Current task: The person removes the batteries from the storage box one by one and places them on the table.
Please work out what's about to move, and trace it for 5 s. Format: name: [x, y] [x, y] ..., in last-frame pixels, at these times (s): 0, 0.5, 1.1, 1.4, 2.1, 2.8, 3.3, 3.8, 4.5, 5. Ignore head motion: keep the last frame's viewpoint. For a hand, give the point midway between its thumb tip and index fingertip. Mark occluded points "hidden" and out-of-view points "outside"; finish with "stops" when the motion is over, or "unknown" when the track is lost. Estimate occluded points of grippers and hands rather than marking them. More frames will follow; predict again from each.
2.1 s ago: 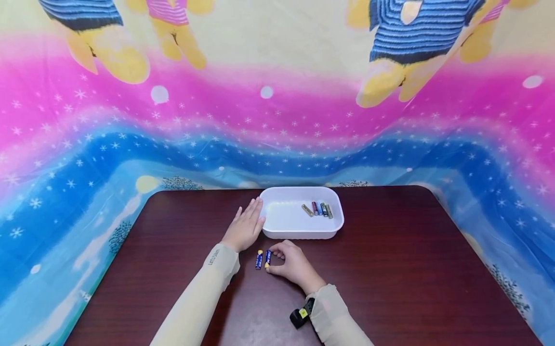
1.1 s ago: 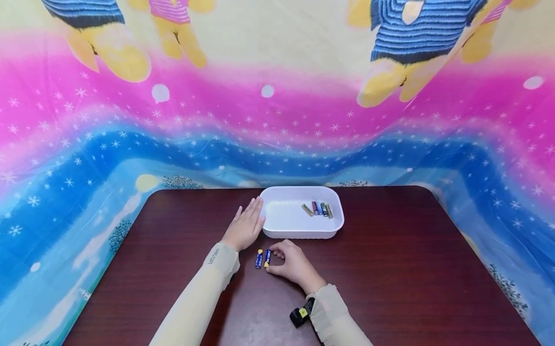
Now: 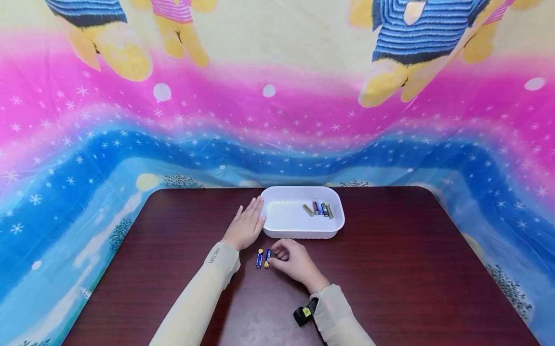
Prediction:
right hand: [273, 257] [276, 251] [288, 231] [296, 220] [309, 202] [311, 203] [311, 207] [313, 208] [310, 211] [305, 213]

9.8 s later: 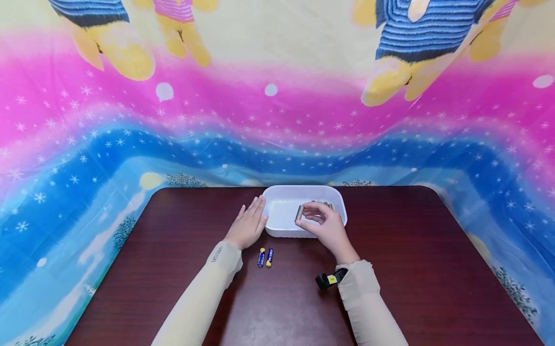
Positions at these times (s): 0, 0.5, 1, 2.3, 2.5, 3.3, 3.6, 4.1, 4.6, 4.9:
gold battery: [299, 213] [295, 223] [292, 231] [282, 247] [281, 250] [278, 254] stops
right hand: [303, 215] [299, 225] [294, 233] [284, 249] [282, 251] [278, 256] stops

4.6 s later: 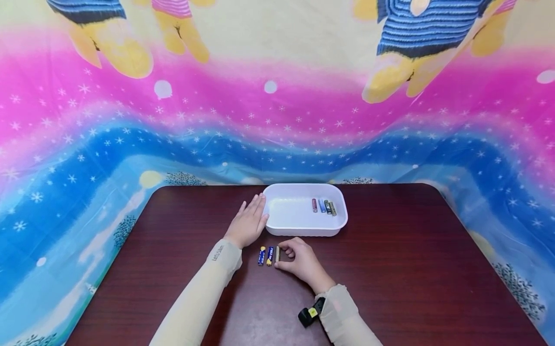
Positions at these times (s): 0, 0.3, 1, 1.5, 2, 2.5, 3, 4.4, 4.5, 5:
right hand: [279, 257] [279, 257] [278, 257] [278, 256] [283, 249] [287, 240] [297, 224] [314, 198] stops

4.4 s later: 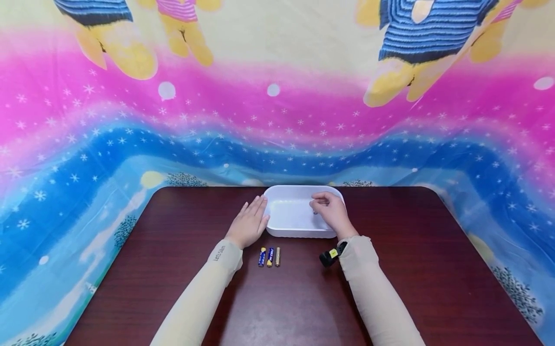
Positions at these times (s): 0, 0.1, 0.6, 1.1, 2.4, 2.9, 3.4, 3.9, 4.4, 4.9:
red battery: [315, 206] [315, 206] [315, 206] [315, 206] [310, 205] [309, 204] [309, 206] [308, 204] [306, 200] [306, 197]

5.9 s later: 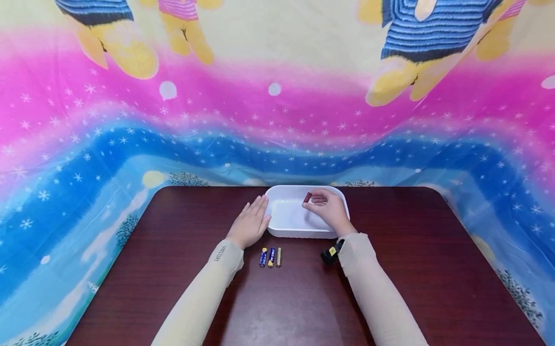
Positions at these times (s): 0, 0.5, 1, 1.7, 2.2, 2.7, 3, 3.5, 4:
red battery: [308, 198] [307, 201] [307, 205] [302, 214] [298, 223] [294, 234] [291, 241] [290, 246] [290, 250]
right hand: [309, 200] [309, 202] [309, 207] [306, 217] [301, 225] [296, 237] [294, 243] [292, 249] [291, 252]

